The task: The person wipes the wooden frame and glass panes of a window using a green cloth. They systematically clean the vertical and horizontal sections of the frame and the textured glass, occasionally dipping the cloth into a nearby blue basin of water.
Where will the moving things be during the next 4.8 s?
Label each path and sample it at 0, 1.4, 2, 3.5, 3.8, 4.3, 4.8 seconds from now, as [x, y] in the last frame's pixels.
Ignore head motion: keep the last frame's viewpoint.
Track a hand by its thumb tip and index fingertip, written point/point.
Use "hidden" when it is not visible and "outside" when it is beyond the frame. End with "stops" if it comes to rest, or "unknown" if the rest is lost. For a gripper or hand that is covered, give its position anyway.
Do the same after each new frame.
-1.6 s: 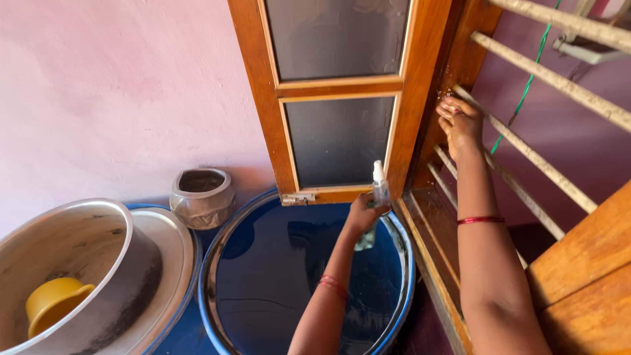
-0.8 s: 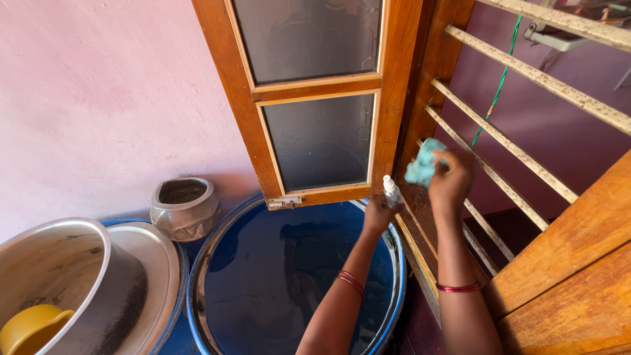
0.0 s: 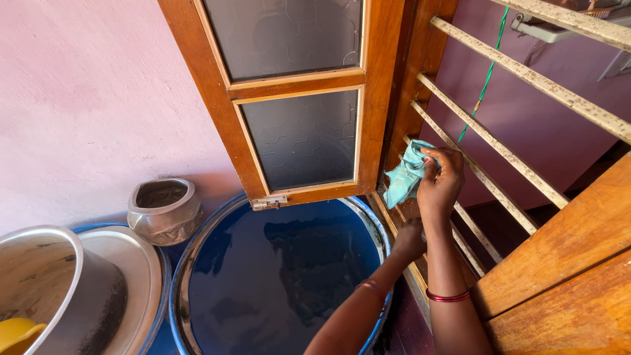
green cloth: [407, 174] [411, 92] [386, 174] [391, 210] [393, 153] [410, 41] [404, 64]
left hand: [427, 238]/[423, 223] [384, 88]/[378, 53] [391, 112]/[378, 49] [386, 123]/[383, 54] [385, 123]/[381, 54] [384, 119]/[380, 52] [379, 118]/[378, 51]
right hand: [429, 159]/[425, 150] [395, 114]/[393, 97] [380, 188]/[382, 174] [394, 204]/[399, 202] [395, 168]/[399, 143] [414, 58]/[415, 20] [400, 85]/[403, 63]

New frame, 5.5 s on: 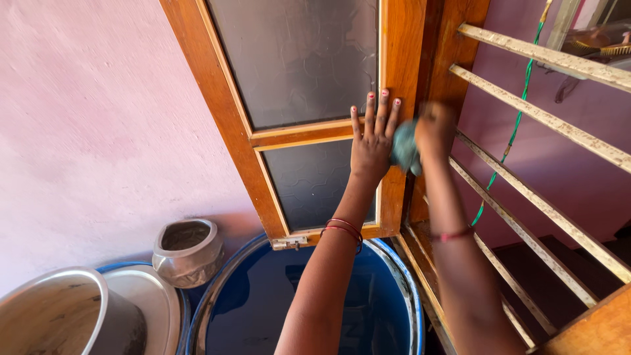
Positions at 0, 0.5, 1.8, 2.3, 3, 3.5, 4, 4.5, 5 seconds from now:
green cloth: [405, 147] [430, 14] outside outside outside outside outside [447, 9] [425, 134]
left hand: [390, 145]/[396, 95] [397, 162]/[397, 99] outside outside outside outside outside outside outside
right hand: [428, 116]/[423, 115] outside [441, 35]/[438, 19] outside outside outside outside [444, 49]/[442, 26] [435, 126]/[434, 115]

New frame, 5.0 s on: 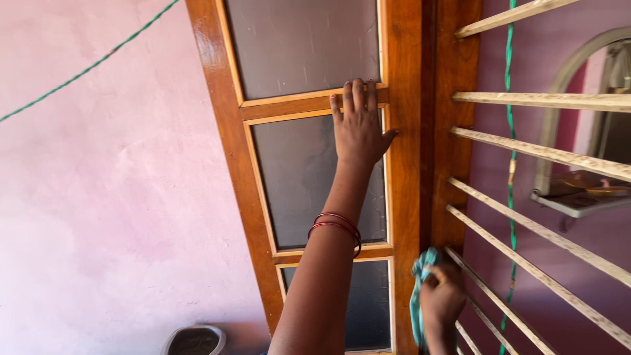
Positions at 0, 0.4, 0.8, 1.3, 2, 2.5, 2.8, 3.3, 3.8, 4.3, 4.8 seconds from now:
green cloth: [422, 281] [410, 208] [410, 61] [409, 48] outside [401, 25] [414, 70] [416, 96] [383, 37] [422, 60] [428, 191]
left hand: [396, 132]/[367, 78] [388, 119]/[367, 75] [377, 113]/[366, 73] [380, 113]/[365, 73] [382, 125]/[361, 76] [380, 112]/[364, 71] [380, 103]/[363, 69] [379, 98]/[371, 65] [369, 95]/[367, 62] [375, 106]/[369, 67] [394, 221]/[392, 192]
right hand: [431, 275]/[428, 265] [396, 219]/[415, 197] [401, 69]/[424, 36] [402, 53]/[431, 23] outside outside [406, 88]/[425, 56] [397, 118]/[408, 81] outside [406, 63]/[437, 51] [422, 194]/[438, 190]

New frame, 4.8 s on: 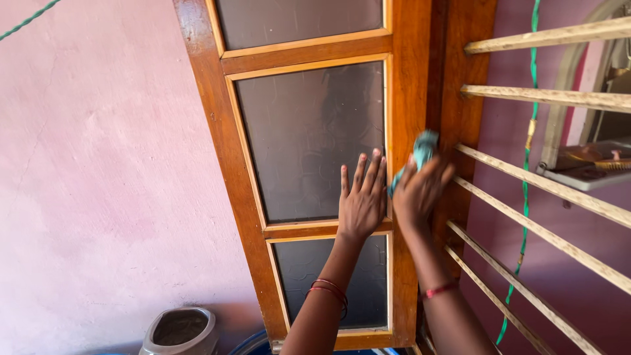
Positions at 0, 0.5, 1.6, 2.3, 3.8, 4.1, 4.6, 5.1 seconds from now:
green cloth: [419, 156] [418, 138] [420, 236] [416, 161] [412, 225] [393, 304] [386, 322] [395, 308]
left hand: [384, 187]/[382, 157] [385, 196]/[384, 164] [393, 198]/[386, 169] [392, 215]/[384, 184] [389, 219]/[382, 188] [387, 220]/[378, 189] [385, 221]/[378, 191] [382, 234]/[382, 204]
right hand: [413, 159]/[430, 154] [412, 136]/[444, 134] [417, 233]/[441, 232] [418, 163]/[432, 141] [400, 241]/[407, 218] [389, 323]/[384, 307] [387, 327]/[389, 324] [400, 316]/[397, 307]

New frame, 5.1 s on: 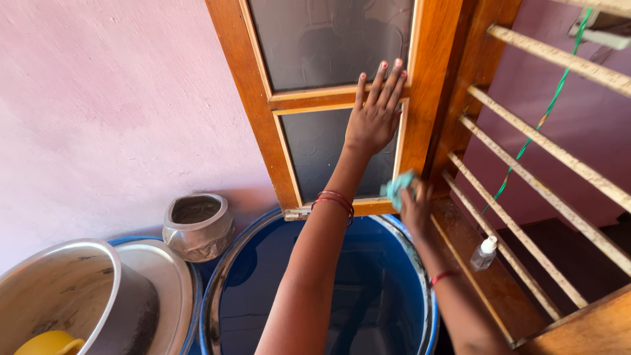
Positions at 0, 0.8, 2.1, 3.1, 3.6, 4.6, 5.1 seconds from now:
green cloth: [398, 189] [435, 25] [372, 175] [358, 133] [293, 129] [340, 202] [365, 201]
left hand: [400, 109]/[404, 73] [381, 120]/[405, 79] [277, 111]/[284, 87] [270, 114]/[285, 91] [277, 108]/[292, 93] [275, 110]/[289, 92] [277, 115]/[290, 92]
right hand: [402, 196]/[400, 188] [435, 23]/[443, 12] [375, 194]/[374, 170] [342, 138]/[360, 110] [279, 136]/[287, 125] [349, 219]/[340, 199] [362, 212]/[364, 199]

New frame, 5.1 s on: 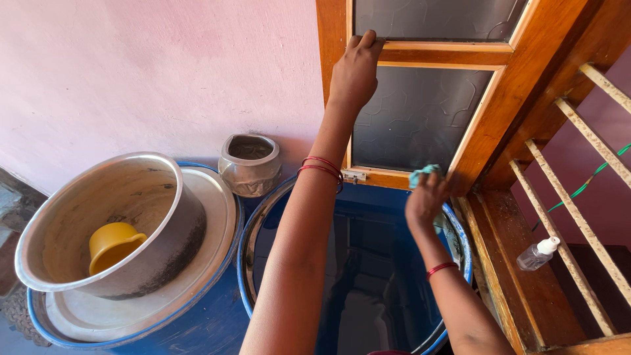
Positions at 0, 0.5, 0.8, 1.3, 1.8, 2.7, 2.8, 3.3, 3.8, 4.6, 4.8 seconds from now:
green cloth: [425, 177] [350, 174] [396, 182] [441, 128] [381, 150] [365, 138] [362, 156] [371, 120] [412, 104] [455, 109] [396, 121]
left hand: [359, 65]/[379, 40] [357, 68]/[375, 39] [357, 73]/[376, 36] [353, 75]/[379, 40] [357, 75]/[378, 47] [362, 80]/[380, 55] stops
right hand: [419, 187]/[425, 174] [351, 177]/[350, 163] [403, 186]/[397, 169] [447, 140]/[456, 106] [389, 160]/[383, 145] [358, 155]/[357, 130] [363, 175]/[356, 155] [367, 123]/[364, 93] [409, 116]/[415, 87] [445, 113]/[475, 87] [389, 130]/[408, 109]

